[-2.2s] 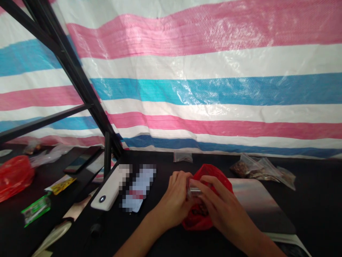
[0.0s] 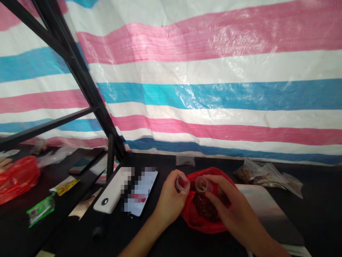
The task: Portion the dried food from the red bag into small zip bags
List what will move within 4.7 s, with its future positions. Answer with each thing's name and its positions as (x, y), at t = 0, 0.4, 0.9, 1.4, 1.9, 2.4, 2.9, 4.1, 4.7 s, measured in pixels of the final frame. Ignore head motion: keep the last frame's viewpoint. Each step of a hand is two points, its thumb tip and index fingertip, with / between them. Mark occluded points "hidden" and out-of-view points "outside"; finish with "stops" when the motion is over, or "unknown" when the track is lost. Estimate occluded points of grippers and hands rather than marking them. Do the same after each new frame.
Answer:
red plastic bag of dried food: (207, 201) (207, 201) (209, 201) (209, 198) (210, 199) (206, 196) (212, 195) (208, 196) (204, 196)
small clear plastic cup: (202, 185) (198, 190) (209, 203) (216, 202) (211, 196) (203, 191) (197, 192) (207, 201) (205, 191)
small clear zip bag: (182, 186) (193, 196) (185, 201) (177, 196) (184, 196) (182, 186) (189, 193) (181, 187) (175, 191)
left hand: (188, 184)/(187, 184) (196, 192)/(197, 193) (194, 199)/(186, 193) (183, 187)/(180, 184) (191, 197)/(191, 188) (188, 189)/(186, 181) (193, 194)/(192, 185) (188, 182)/(182, 188) (189, 190)/(185, 193)
right hand: (207, 190)/(200, 179) (212, 201)/(194, 189) (226, 209)/(202, 200) (225, 210)/(209, 199) (215, 200)/(205, 192) (210, 197)/(201, 187) (208, 199)/(191, 194) (217, 202)/(204, 197) (210, 194)/(207, 186)

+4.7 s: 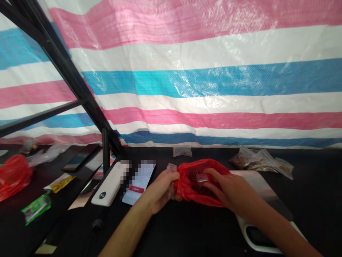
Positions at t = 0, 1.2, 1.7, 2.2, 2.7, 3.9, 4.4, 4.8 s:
small clear plastic cup: (201, 178) (201, 172) (193, 186) (196, 185) (197, 184) (196, 178) (199, 185) (201, 186)
small clear zip bag: (172, 180) hidden (170, 167) (175, 173) (176, 175) (187, 182) (182, 182) (179, 184)
right hand: (206, 181)/(203, 174) (204, 176)/(201, 166) (199, 193)/(194, 182) (201, 194)/(195, 185) (202, 189)/(193, 180) (205, 183)/(194, 172) (206, 188)/(196, 180) (206, 193)/(198, 182)

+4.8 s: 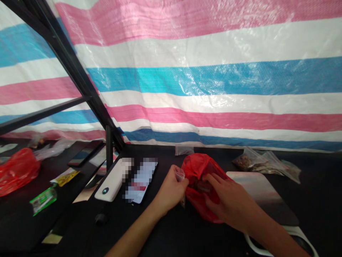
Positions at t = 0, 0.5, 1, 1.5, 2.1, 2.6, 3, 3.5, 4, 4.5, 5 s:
small clear plastic cup: (204, 186) (203, 183) (202, 177) (207, 173) (208, 174) (208, 178) (206, 182) (201, 176) (196, 181) (206, 174) (205, 184)
small clear zip bag: (181, 184) (182, 186) (187, 179) (185, 178) (170, 169) (182, 177) (182, 180) (187, 179) (190, 186) (184, 177) (180, 192)
left hand: (184, 180)/(183, 174) (191, 182)/(187, 176) (191, 178)/(191, 176) (187, 177)/(188, 176) (178, 167)/(173, 166) (188, 177)/(182, 172) (193, 177)/(186, 172) (192, 178)/(190, 177) (201, 189)/(196, 180) (193, 178)/(186, 170) (187, 180)/(182, 178)
right hand: (208, 194)/(201, 182) (207, 189)/(199, 181) (205, 182)/(198, 173) (211, 179)/(202, 170) (216, 178)/(206, 172) (215, 182)/(205, 177) (208, 185)/(203, 181) (204, 182)/(199, 174) (206, 184)/(194, 180) (208, 179)/(203, 172) (215, 185)/(205, 185)

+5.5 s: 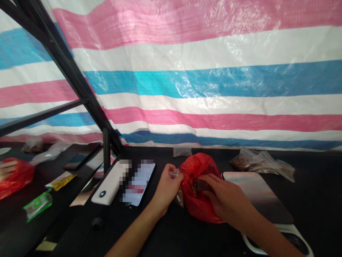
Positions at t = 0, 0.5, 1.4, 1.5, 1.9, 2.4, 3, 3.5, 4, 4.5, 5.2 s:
red plastic bag of dried food: (201, 188) (204, 190) (204, 190) (204, 190) (210, 190) (200, 185) (200, 186) (200, 187) (199, 185) (197, 186) (202, 187)
small clear plastic cup: (199, 185) (196, 177) (196, 180) stops
small clear zip bag: (177, 186) (188, 183) (189, 188) (191, 188) (255, 189) (255, 195) (255, 195) (252, 195) (218, 179) (214, 183) (216, 181)
left hand: (184, 171)/(177, 171) (193, 183)/(190, 178) (192, 187)/(192, 183) (195, 188)/(195, 183) (205, 204)/(208, 183) (186, 188)/(192, 180) (184, 179)/(187, 185) (183, 178)/(187, 184) (184, 179)/(189, 186) (192, 187)/(197, 191) (199, 211)/(209, 216)
right hand: (208, 190)/(197, 182) (206, 182)/(193, 172) (198, 190)/(194, 188) (200, 187)/(196, 188) (243, 164)/(243, 167) (239, 159)/(234, 157) (242, 172)/(237, 165) (246, 195)/(246, 186) (216, 181)/(208, 174) (215, 184)/(202, 172) (215, 180)/(202, 168)

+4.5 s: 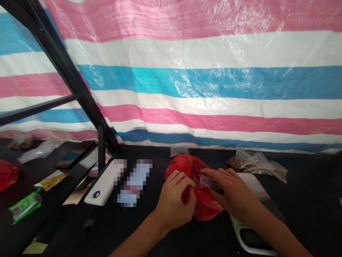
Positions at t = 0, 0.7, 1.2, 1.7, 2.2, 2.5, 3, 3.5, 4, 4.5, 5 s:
red plastic bag of dried food: (194, 187) (199, 188) (200, 189) (204, 189) (193, 183) (195, 184) (195, 183) (193, 186) (192, 186) (194, 185) (195, 185)
small clear zip bag: (211, 183) (214, 182) (215, 178) (247, 186) (253, 191) (251, 189) (247, 184) (211, 176) (215, 173) (247, 184) (253, 188)
left hand: (190, 188)/(194, 192) (196, 212)/(205, 217) (197, 211)/(207, 217) (204, 216)/(215, 213) (197, 199)/(206, 189) (194, 187)/(198, 176) (182, 178)/(188, 176) (182, 181)/(188, 173) (183, 183)/(189, 175) (183, 184)/(190, 175) (185, 184)/(193, 177)
right hand: (212, 185)/(200, 172) (213, 181)/(199, 169) (211, 177)/(202, 169) (246, 187)/(233, 169) (254, 190)/(240, 170) (253, 199)/(238, 175) (245, 191)/(239, 179) (210, 177)/(203, 173) (213, 174)/(205, 165) (247, 186)/(236, 163) (255, 166)/(246, 158)

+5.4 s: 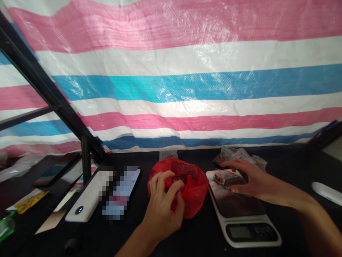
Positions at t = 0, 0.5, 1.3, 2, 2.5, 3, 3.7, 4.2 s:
small clear zip bag: (229, 179) (210, 170) (195, 175) (228, 184) (228, 183) (228, 183) (225, 181) (217, 171)
left hand: (175, 191)/(182, 185) (171, 189)/(179, 184) (168, 187)/(173, 177) (169, 187)/(174, 178) (189, 211)/(196, 209) (187, 209)/(192, 207) (172, 193)/(178, 197) (183, 201)/(191, 200)
right hand: (228, 187)/(219, 166) (209, 167)/(204, 164) (195, 177)/(185, 166) (229, 177)/(221, 157) (225, 176)/(218, 162) (226, 188)/(216, 164) (223, 186)/(216, 167) (213, 171)/(215, 171)

